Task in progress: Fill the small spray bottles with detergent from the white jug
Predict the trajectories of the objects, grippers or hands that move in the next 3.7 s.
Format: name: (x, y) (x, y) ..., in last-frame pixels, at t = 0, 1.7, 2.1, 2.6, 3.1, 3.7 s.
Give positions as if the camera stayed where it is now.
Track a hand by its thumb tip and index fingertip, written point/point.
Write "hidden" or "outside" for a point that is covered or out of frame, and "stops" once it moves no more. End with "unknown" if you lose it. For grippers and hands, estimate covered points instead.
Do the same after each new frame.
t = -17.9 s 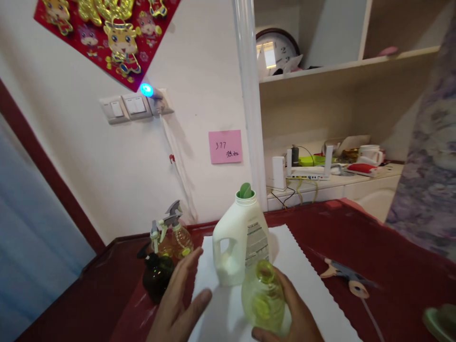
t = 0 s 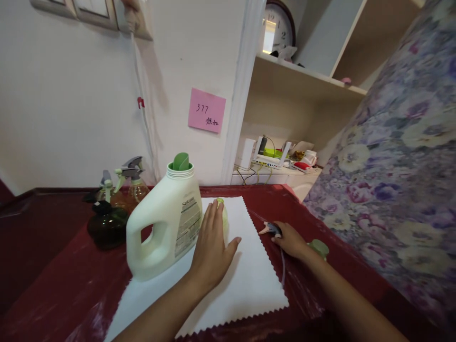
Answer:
small yellow-green bottle: (222, 220) (235, 234) stops
grey and pink spray head with tube: (271, 229) (268, 165) (240, 190) (230, 206) (232, 205) (235, 209)
left hand: (234, 234)/(222, 204) (237, 242)/(230, 216) (238, 242)/(231, 217) stops
right hand: (273, 238)/(270, 223) (258, 179)/(274, 150) (237, 202)/(243, 177) (229, 219)/(233, 195) (235, 211)/(234, 197) (236, 214)/(235, 200)

